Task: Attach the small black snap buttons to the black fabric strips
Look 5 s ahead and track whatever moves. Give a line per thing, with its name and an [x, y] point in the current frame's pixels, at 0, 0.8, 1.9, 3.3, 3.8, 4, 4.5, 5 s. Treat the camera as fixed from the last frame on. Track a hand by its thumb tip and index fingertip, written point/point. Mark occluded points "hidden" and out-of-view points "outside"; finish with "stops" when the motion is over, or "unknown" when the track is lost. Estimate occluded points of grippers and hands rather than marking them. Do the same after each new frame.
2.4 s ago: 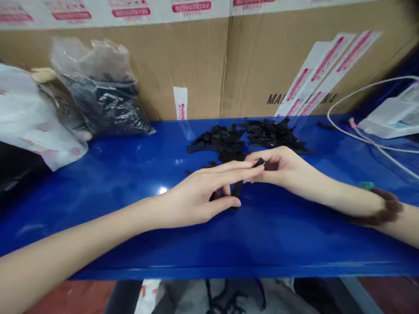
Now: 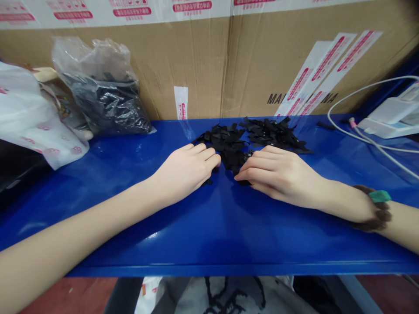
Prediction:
black fabric strip: [242, 181] [244, 178] [241, 183] [246, 179] [246, 175] [245, 170] [236, 177] [256, 138]
left hand: [213, 168]/[212, 167] [225, 177]/[228, 179] [224, 174]/[229, 177] [228, 177]/[231, 183] [231, 178]/[232, 176] [231, 176]/[235, 170] [236, 173]/[230, 158] [231, 171]/[230, 164]
right hand: [247, 179]/[239, 180] [248, 177]/[242, 178] [246, 180]/[241, 183] [244, 182]/[244, 182] [242, 180]/[245, 180] [242, 181]/[247, 179] [246, 177]/[240, 173] [263, 140]/[260, 137]

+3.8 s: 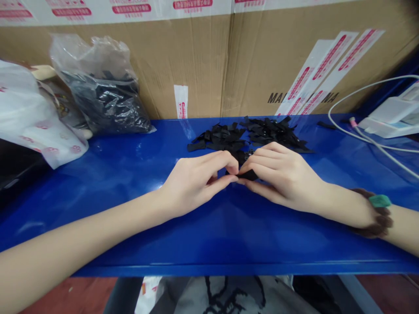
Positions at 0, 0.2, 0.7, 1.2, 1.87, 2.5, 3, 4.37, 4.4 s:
black fabric strip: [247, 174] [245, 170] [237, 176] [257, 138] hidden hidden hidden hidden hidden
left hand: [232, 177]/[232, 176] [232, 176]/[235, 170] [236, 172]/[230, 157] [232, 170]/[231, 164] [227, 166]/[227, 161] [223, 160]/[221, 158] [223, 161]/[222, 158] [231, 160]/[232, 140] [231, 160]/[231, 139]
right hand: [243, 179]/[245, 180] [242, 181]/[247, 179] [246, 176]/[240, 173] [263, 140]/[260, 136] [258, 143]/[259, 143] [243, 172]/[230, 163] [240, 179]/[228, 160] [255, 162]/[252, 155] [255, 161]/[253, 155]

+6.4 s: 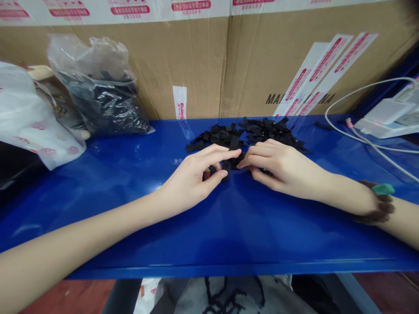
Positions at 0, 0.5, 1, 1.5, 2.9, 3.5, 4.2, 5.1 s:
black fabric strip: [228, 166] [235, 150] [237, 151] [237, 151] [241, 149] [236, 160] [231, 162] [237, 163]
left hand: [223, 172]/[243, 154] [224, 172]/[246, 156] [225, 173]/[249, 158] [224, 173]/[250, 159] [229, 178]/[255, 157] [212, 168]/[211, 164] [221, 167]/[215, 171] [231, 168]/[232, 174]
right hand: [251, 170]/[241, 170] [248, 170]/[237, 166] [249, 173]/[236, 175] [243, 176]/[241, 175] [237, 170]/[237, 174] [240, 162]/[248, 166] [234, 171]/[241, 173] [240, 171]/[247, 174]

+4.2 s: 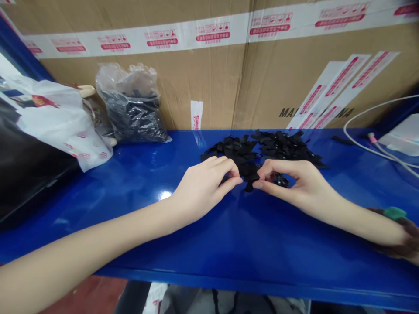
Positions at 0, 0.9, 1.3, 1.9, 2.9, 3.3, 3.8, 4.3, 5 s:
black fabric strip: [249, 176] [255, 177] [255, 178] [253, 183] [255, 186] [254, 185] [308, 137] hidden hidden
left hand: [240, 180]/[233, 183] [250, 182]/[249, 188] [254, 186]/[248, 187] [247, 188]/[245, 192] [249, 188]/[245, 191] [251, 187]/[247, 189] [238, 175]/[236, 180] [239, 179]/[241, 171] [234, 170]/[242, 171]
right hand: [253, 185]/[259, 187] [258, 186]/[265, 189] [258, 186]/[263, 187] [260, 189]/[267, 196] [260, 195]/[275, 197] [264, 189]/[259, 188] [309, 136]/[317, 148] [266, 177]/[259, 170] [268, 174]/[263, 175]

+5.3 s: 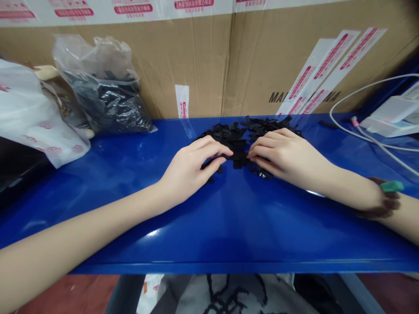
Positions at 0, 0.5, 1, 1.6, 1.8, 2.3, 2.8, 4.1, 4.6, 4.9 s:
black fabric strip: [238, 158] [236, 167] [229, 172] [237, 168] [237, 168] [243, 156] [240, 159] [239, 164] [242, 170] [240, 172]
left hand: [224, 159]/[232, 154] [221, 162]/[229, 163] [228, 163]/[237, 162] [231, 174]/[247, 161] [232, 178]/[249, 165] [227, 170]/[240, 167] [220, 169]/[215, 169] [234, 176]/[233, 179] [237, 177]/[233, 182] [233, 176]/[229, 180]
right hand: [255, 158]/[253, 159] [254, 164]/[250, 166] [252, 168]/[242, 167] [240, 179]/[246, 178] [239, 175]/[245, 177] [240, 176]/[251, 175] [240, 171]/[248, 171] [242, 177]/[245, 173] [243, 185]/[251, 185] [242, 184]/[252, 187]

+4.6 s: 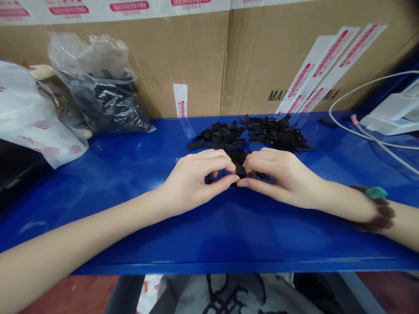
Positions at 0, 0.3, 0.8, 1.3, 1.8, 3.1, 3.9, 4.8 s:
black fabric strip: [240, 169] [239, 171] [239, 171] [237, 172] [278, 129] hidden hidden hidden
left hand: [236, 177]/[231, 182] [232, 176]/[228, 180] [233, 174]/[227, 181] [236, 175]/[232, 174] [227, 170]/[228, 171] [234, 169]/[233, 156] [224, 168]/[226, 176] [225, 165]/[223, 172]
right hand: [242, 185]/[250, 184] [241, 183]/[250, 187] [243, 182]/[253, 186] [248, 174]/[244, 174] [279, 127]/[292, 131] [254, 158]/[241, 156] [255, 144]/[253, 145] [251, 153]/[249, 153]

